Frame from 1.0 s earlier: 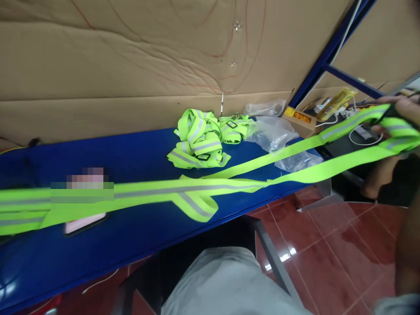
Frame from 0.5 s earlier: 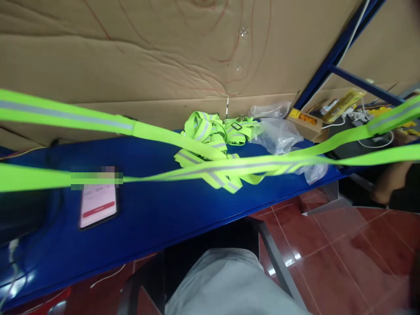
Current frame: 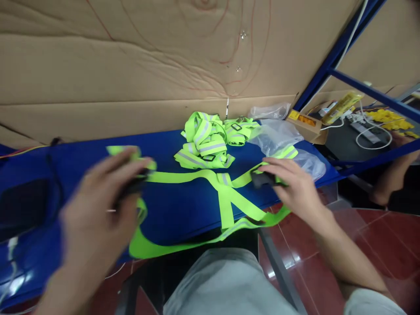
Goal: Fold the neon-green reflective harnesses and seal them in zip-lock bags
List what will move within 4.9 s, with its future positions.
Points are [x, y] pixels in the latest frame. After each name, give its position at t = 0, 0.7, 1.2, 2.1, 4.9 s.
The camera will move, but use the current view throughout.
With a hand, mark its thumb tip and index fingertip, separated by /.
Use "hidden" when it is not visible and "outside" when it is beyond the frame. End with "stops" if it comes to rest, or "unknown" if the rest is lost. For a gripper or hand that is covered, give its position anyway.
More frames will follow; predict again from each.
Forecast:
neon-green reflective harness: [222, 197] [204, 194] [196, 176] [195, 177] hidden
left hand: [152, 193]/[169, 168] [180, 171]/[192, 141] [192, 161]/[184, 129] [189, 145]/[190, 145] unknown
right hand: [279, 181]/[261, 170] [222, 164]/[197, 148] [197, 141]/[191, 114] [192, 153]/[194, 138] [198, 242]/[214, 171]

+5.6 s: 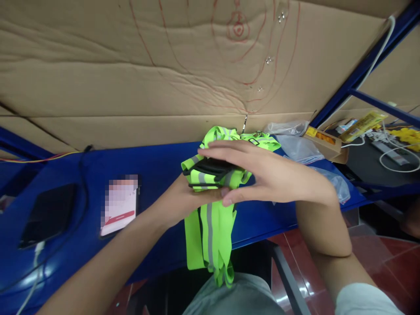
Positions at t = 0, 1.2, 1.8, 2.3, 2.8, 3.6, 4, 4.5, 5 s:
neon-green reflective harness: [213, 201] [213, 179] [213, 187] [213, 181] [217, 178] [211, 169] [210, 171] [222, 173] [217, 177]
left hand: [234, 193]/[233, 175] [231, 162]/[235, 157] [233, 173]/[231, 156] [236, 167]/[235, 168] [230, 170]/[236, 165] [220, 151]/[225, 152] [221, 149]/[219, 145] [224, 157]/[216, 125] [214, 147]/[210, 138]
right hand: [220, 201]/[199, 161] [194, 135]/[197, 117] [206, 160]/[211, 147] [205, 153]/[223, 141] [211, 137]/[214, 133] [206, 116]/[213, 124] [208, 113]/[210, 117] [221, 125]/[230, 136] [209, 133]/[207, 129]

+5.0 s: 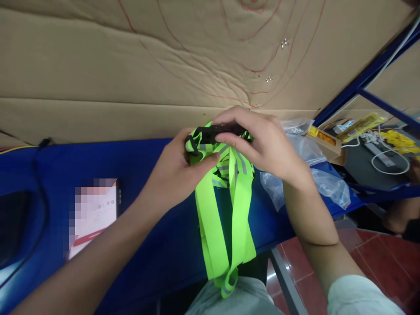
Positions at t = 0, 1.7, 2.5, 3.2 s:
neon-green reflective harness: [224, 192] [213, 184] [213, 181] [223, 182]
left hand: [220, 152]/[214, 140] [229, 156]/[216, 132] [226, 154]/[218, 141] [239, 175]/[245, 167]
right hand: [218, 137]/[213, 129] [207, 161]/[192, 137] [209, 132]/[201, 124] [229, 137]/[219, 128]

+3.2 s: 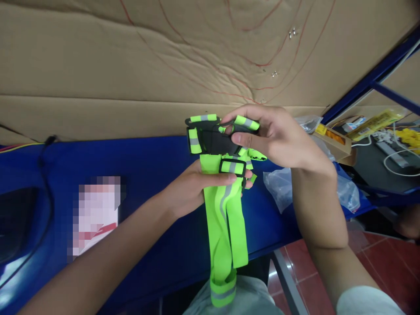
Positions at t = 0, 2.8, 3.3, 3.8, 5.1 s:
neon-green reflective harness: [223, 184] [130, 158] [139, 149] [146, 120] [196, 176]
right hand: [230, 136]/[220, 127] [231, 227]/[225, 225] [246, 221]/[235, 218] [277, 216]/[258, 198] [216, 144]/[187, 133]

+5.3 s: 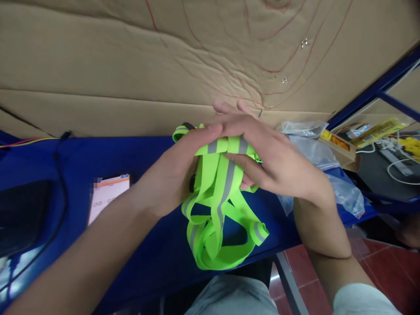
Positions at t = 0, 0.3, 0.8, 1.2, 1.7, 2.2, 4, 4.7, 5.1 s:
neon-green reflective harness: [220, 179] [222, 166] [225, 163] [205, 156] [225, 154] [226, 143] [209, 145] [184, 126] [213, 139]
right hand: [235, 159]/[205, 145] [246, 146]/[231, 97] [223, 136]/[213, 119] [211, 158]/[183, 131] [214, 150]/[207, 124] [224, 140]/[219, 103] [233, 146]/[213, 116] [210, 155]/[183, 139] [218, 154]/[210, 127]

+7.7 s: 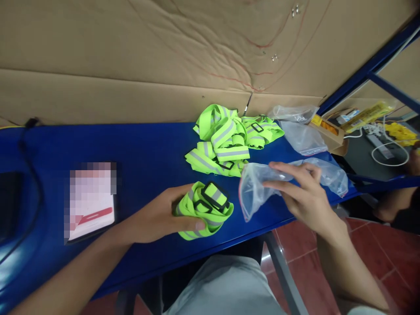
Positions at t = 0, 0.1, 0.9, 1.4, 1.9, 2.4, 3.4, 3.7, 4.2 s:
neon-green reflective harness: [205, 208] [202, 208] [193, 219] [195, 221] [196, 213] [198, 216] [190, 189] [197, 189] [206, 185]
clear zip-lock bag: [261, 186] [244, 184] [242, 171] [239, 169] [222, 174] [223, 172] [195, 151] [195, 156] [191, 164]
left hand: [207, 226]/[211, 205] [206, 222]/[211, 201] [196, 234]/[205, 190] [198, 235]/[206, 191] [201, 231]/[211, 200] [204, 233]/[211, 205] [190, 182]/[191, 183] [185, 177]/[203, 179] [191, 197]/[185, 214]
right hand: [283, 183]/[266, 185] [269, 180]/[249, 182] [223, 193]/[226, 190] [222, 190]/[229, 190] [225, 200]/[220, 201] [222, 204]/[213, 202] [189, 220]/[197, 186] [207, 209]/[196, 187] [209, 206]/[198, 190]

